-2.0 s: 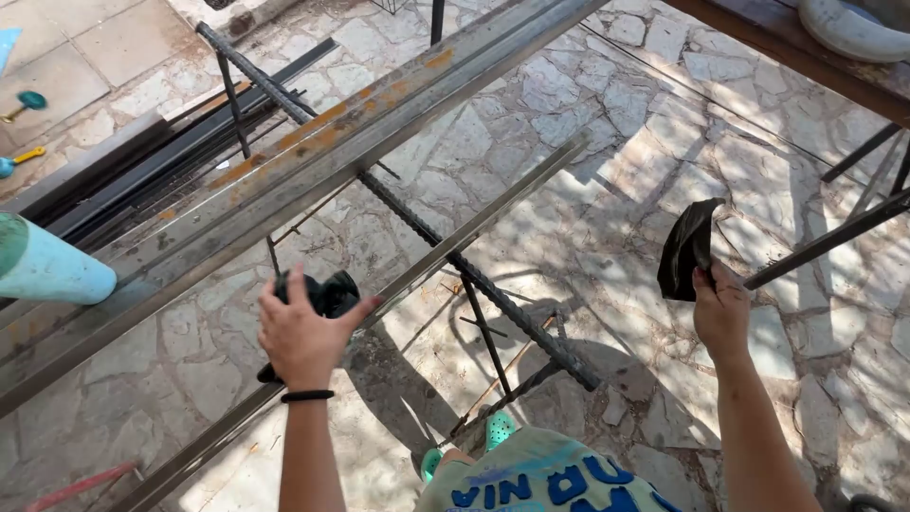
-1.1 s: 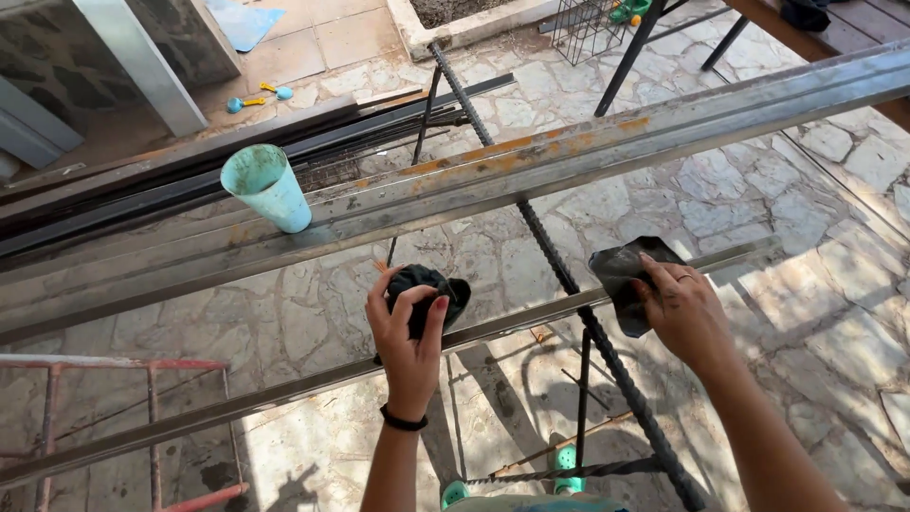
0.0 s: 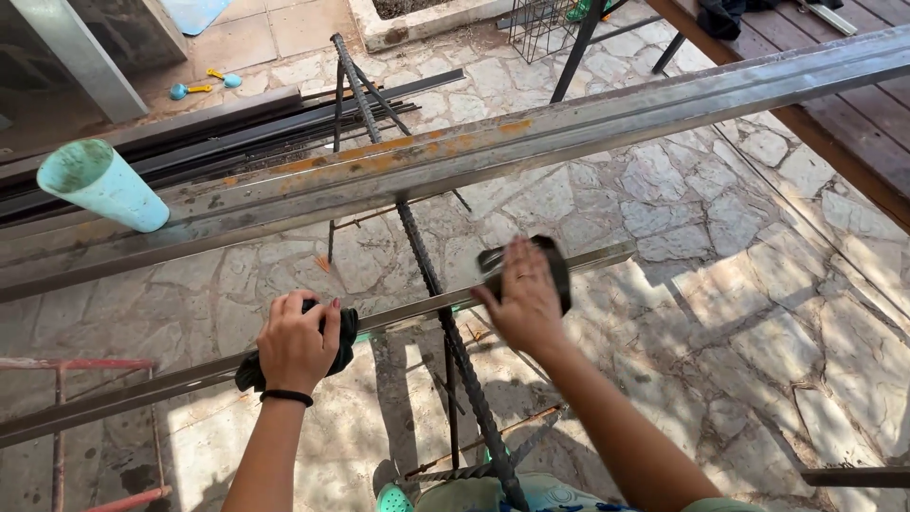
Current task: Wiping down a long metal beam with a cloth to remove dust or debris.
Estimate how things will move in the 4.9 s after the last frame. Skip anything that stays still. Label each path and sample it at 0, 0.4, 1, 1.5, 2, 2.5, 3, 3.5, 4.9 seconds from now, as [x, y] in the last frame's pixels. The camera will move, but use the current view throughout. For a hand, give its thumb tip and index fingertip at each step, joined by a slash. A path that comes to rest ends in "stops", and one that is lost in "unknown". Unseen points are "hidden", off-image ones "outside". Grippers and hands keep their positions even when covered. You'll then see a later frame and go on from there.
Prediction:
dark sandpaper sheet: [526, 274] [539, 274] [612, 242] [567, 276] [608, 262] [620, 245] [597, 252] [595, 266] [562, 276]
right hand: [468, 299]/[508, 252] [476, 298]/[522, 249] [549, 255]/[599, 223] [500, 278]/[546, 245] [558, 239]/[572, 226] [562, 207]/[596, 205] [530, 208]/[573, 193] [523, 227]/[565, 207] [504, 249]/[570, 232]

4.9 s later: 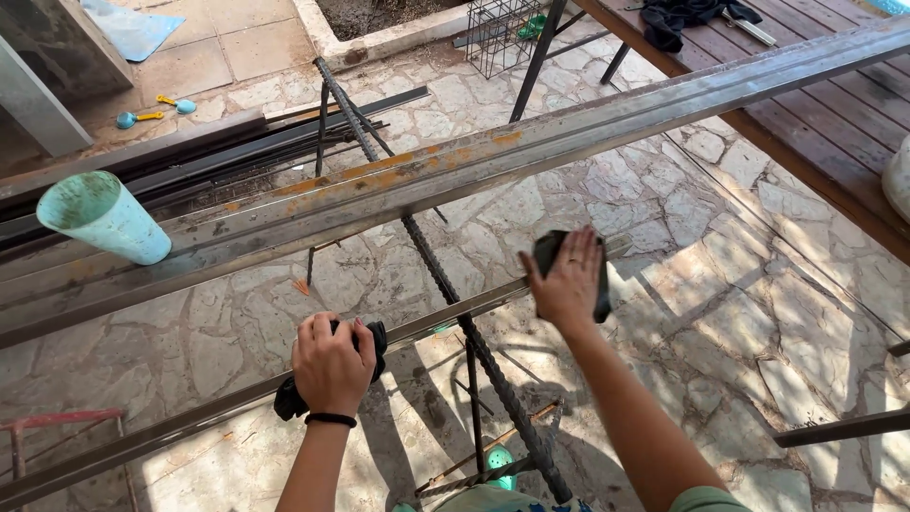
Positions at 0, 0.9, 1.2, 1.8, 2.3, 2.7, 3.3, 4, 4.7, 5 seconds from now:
dark sandpaper sheet: [572, 273] [609, 253] [539, 284] [614, 245] [616, 245] [583, 260] [590, 259] [600, 271] [622, 261] [521, 297]
right hand: [516, 253]/[572, 232] [547, 262]/[601, 240] [483, 303]/[532, 262] [561, 230]/[610, 219] [559, 231]/[609, 220] [530, 273]/[571, 238] [529, 258]/[577, 233] [540, 294]/[590, 258] [575, 221]/[582, 227] [432, 261]/[460, 256]

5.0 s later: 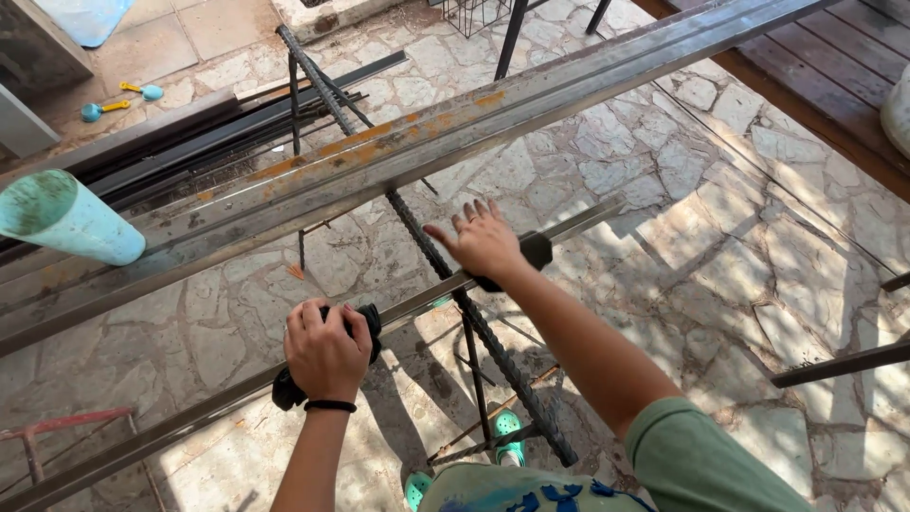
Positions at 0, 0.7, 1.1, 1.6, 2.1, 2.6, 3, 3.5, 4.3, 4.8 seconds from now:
dark sandpaper sheet: [516, 259] [565, 230] [564, 233] [583, 219] [579, 218] [579, 216] [596, 217] [606, 209] [523, 260] [521, 261]
right hand: [421, 229]/[449, 222] [493, 190]/[531, 187] [489, 194]/[522, 197] [512, 170]/[546, 179] [507, 165]/[546, 168] [497, 172]/[534, 175] [531, 171]/[566, 176] [537, 155]/[567, 165] [442, 257]/[457, 221] [433, 253]/[446, 219]

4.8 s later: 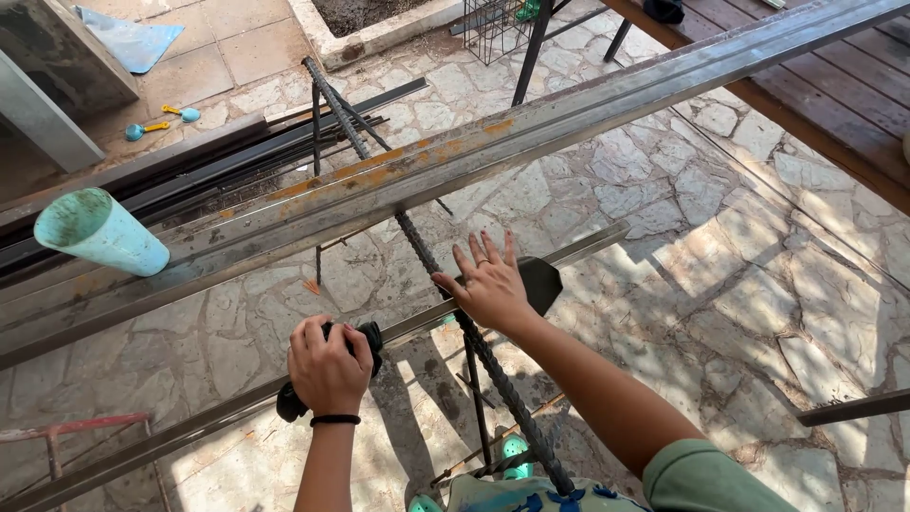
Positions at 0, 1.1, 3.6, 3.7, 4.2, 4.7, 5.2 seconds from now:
crumpled black cloth: [336, 366] [329, 357] [314, 365] [312, 364] stops
dark sandpaper sheet: [522, 289] [602, 233] [584, 233] [594, 234] [509, 279] [523, 271] [555, 249]
left hand: [344, 329]/[345, 337] [328, 334]/[323, 343] [296, 342]/[301, 360] [294, 335]/[298, 359] [291, 337]/[298, 355] stops
right hand: [435, 278]/[452, 245] [554, 185]/[573, 212] [550, 199]/[587, 190] [562, 189]/[608, 185] [446, 286]/[460, 269] [487, 308]/[508, 255] [510, 273]/[538, 230]

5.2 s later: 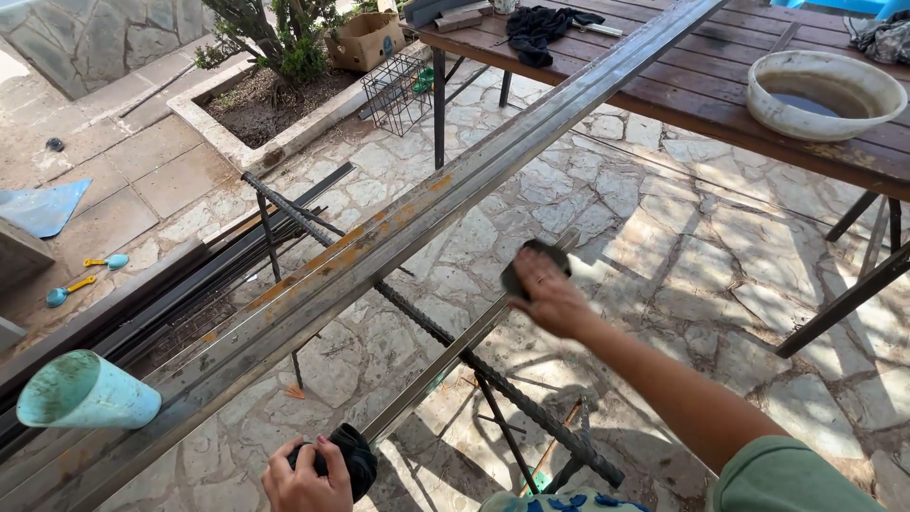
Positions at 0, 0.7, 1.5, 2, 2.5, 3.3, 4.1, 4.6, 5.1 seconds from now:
crumpled black cloth: [338, 464] [342, 461] [341, 461] [340, 473] [339, 475] [338, 477] [341, 484] [342, 477] [344, 473]
dark sandpaper sheet: [535, 270] [508, 301] [538, 267] [556, 272] [501, 319] [535, 273] [566, 264] [568, 255] [559, 264]
left hand: [315, 440]/[323, 454] [320, 438]/[330, 454] [322, 440]/[325, 449] [318, 452]/[325, 463] stops
right hand: [504, 303]/[513, 259] [471, 360]/[482, 287] [484, 298]/[507, 251] [500, 275]/[528, 288] [439, 337]/[442, 318] [464, 253]/[499, 239] [497, 242]/[533, 247] [502, 224]/[541, 216] [490, 239]/[539, 223]

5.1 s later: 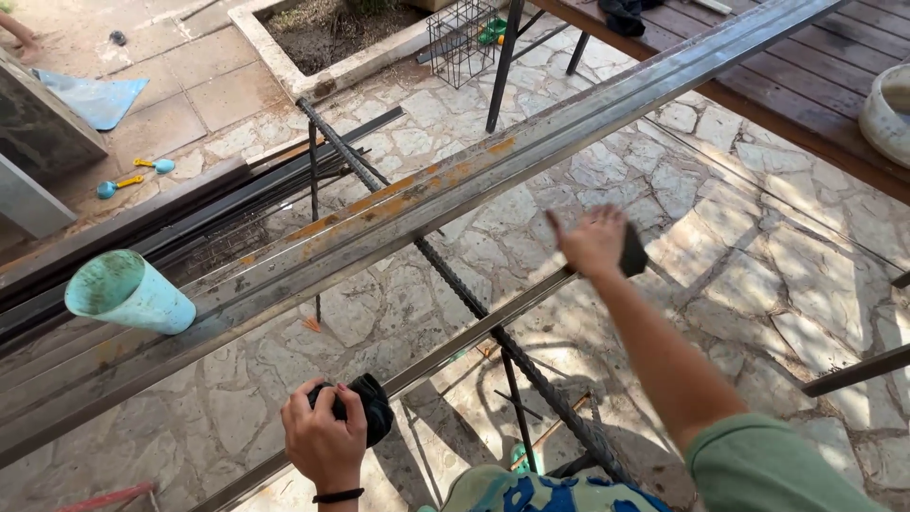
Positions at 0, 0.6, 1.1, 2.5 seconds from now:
crumpled black cloth: [357, 411] [358, 409] [266, 477] [200, 503]
dark sandpaper sheet: [611, 250] [594, 262] [568, 288] [497, 310]
left hand: [338, 389]/[341, 402] [341, 386]/[344, 398] [214, 476]/[227, 470] [161, 476]/[175, 481]
right hand: [545, 211]/[598, 203] [530, 221]/[579, 212] [510, 252]/[556, 233] [439, 283]/[482, 255]

